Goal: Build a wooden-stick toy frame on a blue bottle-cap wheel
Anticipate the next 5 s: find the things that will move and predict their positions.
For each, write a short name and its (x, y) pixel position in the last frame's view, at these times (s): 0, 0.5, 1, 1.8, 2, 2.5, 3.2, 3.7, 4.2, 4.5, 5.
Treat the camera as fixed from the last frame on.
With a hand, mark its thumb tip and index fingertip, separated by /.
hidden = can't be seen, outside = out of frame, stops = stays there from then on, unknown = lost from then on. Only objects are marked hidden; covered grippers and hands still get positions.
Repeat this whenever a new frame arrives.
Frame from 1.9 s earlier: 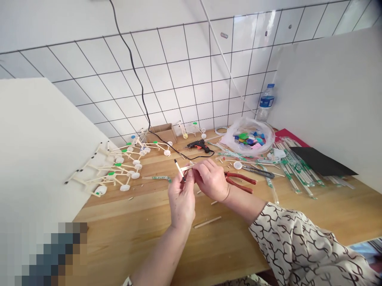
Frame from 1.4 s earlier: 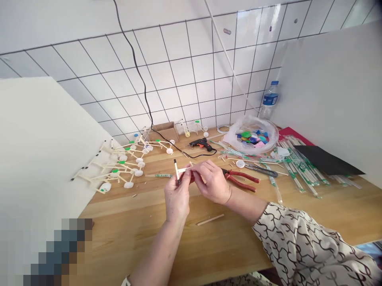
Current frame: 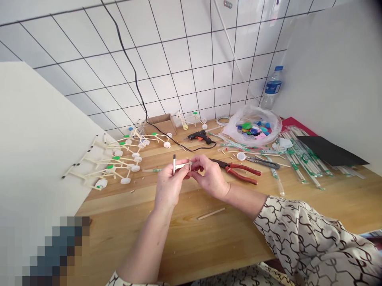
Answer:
wooden-stick toy frame with blue bottle-cap wheel: (186, 165) (186, 168) (184, 171) (185, 171) (186, 172) (186, 172) (184, 176) (185, 170) (187, 169) stops
left hand: (191, 165)/(188, 161) (191, 168)/(189, 166) (189, 169)/(188, 169) (189, 170)/(189, 173) (190, 171)/(189, 174) (189, 172)/(189, 174) (186, 178)/(186, 177) (184, 167)/(187, 167) (188, 168)/(186, 166) (190, 168)/(188, 165) (191, 170)/(188, 165)
right hand: (190, 172)/(190, 164) (191, 174)/(189, 167) (193, 176)/(188, 169) (193, 174)/(189, 168) (193, 173)/(188, 170) (190, 174)/(189, 171) (188, 179)/(188, 181) (189, 171)/(192, 174) stops

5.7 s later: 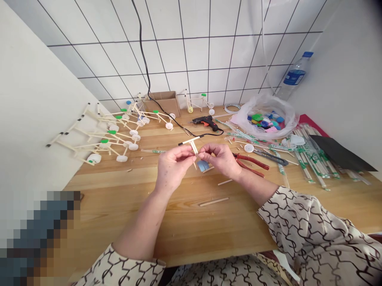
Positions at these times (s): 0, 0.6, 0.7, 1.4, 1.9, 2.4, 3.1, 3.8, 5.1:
right hand: (196, 155)/(200, 157) (200, 154)/(200, 157) (200, 154)/(200, 157) (200, 154)/(200, 156) (199, 154)/(199, 158) (199, 154)/(199, 158) (199, 158)/(197, 159) (200, 156)/(197, 159) (202, 161)/(202, 164)

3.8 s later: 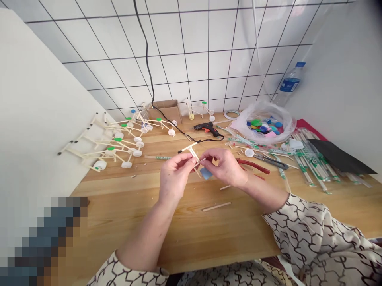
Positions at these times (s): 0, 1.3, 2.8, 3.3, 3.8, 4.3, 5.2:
left hand: (198, 158)/(196, 156) (201, 162)/(201, 160) (202, 166)/(199, 158) stops

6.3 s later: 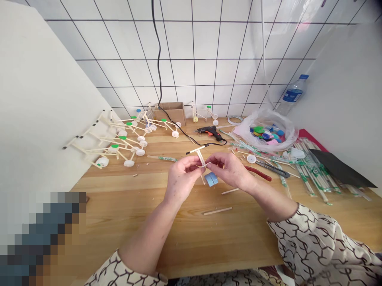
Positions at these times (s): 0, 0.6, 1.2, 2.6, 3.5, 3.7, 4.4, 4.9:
black hot glue gun: (209, 130) (209, 130) (209, 130) (209, 130) (209, 130) (209, 130) (229, 112) (243, 138)
left hand: (208, 169)/(206, 160) (210, 169)/(207, 161) (210, 169)/(207, 161) (207, 169)/(206, 160) (203, 166)/(202, 158) (203, 166)/(202, 157) (201, 165)/(199, 157) (199, 164)/(198, 156)
right hand: (209, 165)/(206, 168) (210, 166)/(205, 165) (211, 167)/(205, 165) (210, 165)/(206, 164) (214, 134)/(216, 134) (211, 137)/(214, 134) (228, 121)/(231, 124) (240, 150)/(243, 147)

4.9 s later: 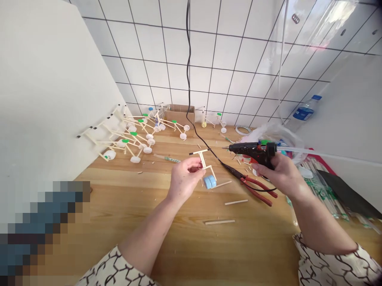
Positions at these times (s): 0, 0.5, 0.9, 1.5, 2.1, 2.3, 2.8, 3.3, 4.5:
black hot glue gun: (255, 152) (245, 167) (242, 169) stops
right hand: (250, 163)/(253, 159) (242, 179)/(235, 173) (241, 180)/(239, 180) stops

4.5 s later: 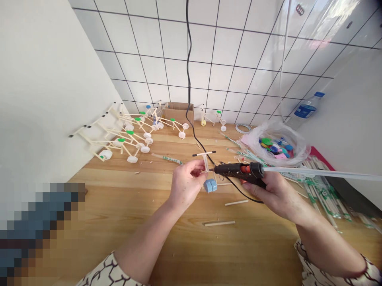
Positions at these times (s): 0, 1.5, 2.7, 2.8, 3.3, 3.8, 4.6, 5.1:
wooden-stick toy frame with blue bottle-cap wheel: (207, 171) (207, 171) (201, 165) (202, 165) (200, 165) (202, 166) (204, 169) (205, 171)
black hot glue gun: (241, 172) (243, 169) (241, 129) (235, 128) (209, 129) (212, 133) stops
left hand: (208, 173)/(210, 165) (207, 174)/(209, 165) (202, 168)/(203, 159) (201, 168)/(202, 159) (199, 168)/(202, 160) (200, 168)/(203, 162) (205, 172)/(206, 165) (205, 174)/(207, 164)
right hand: (244, 183)/(241, 182) (244, 181)/(248, 186) (240, 137)/(243, 138) (233, 134)/(238, 137) (210, 133)/(212, 134) (212, 136)/(215, 135) (224, 141)/(221, 140) (225, 177)/(222, 173)

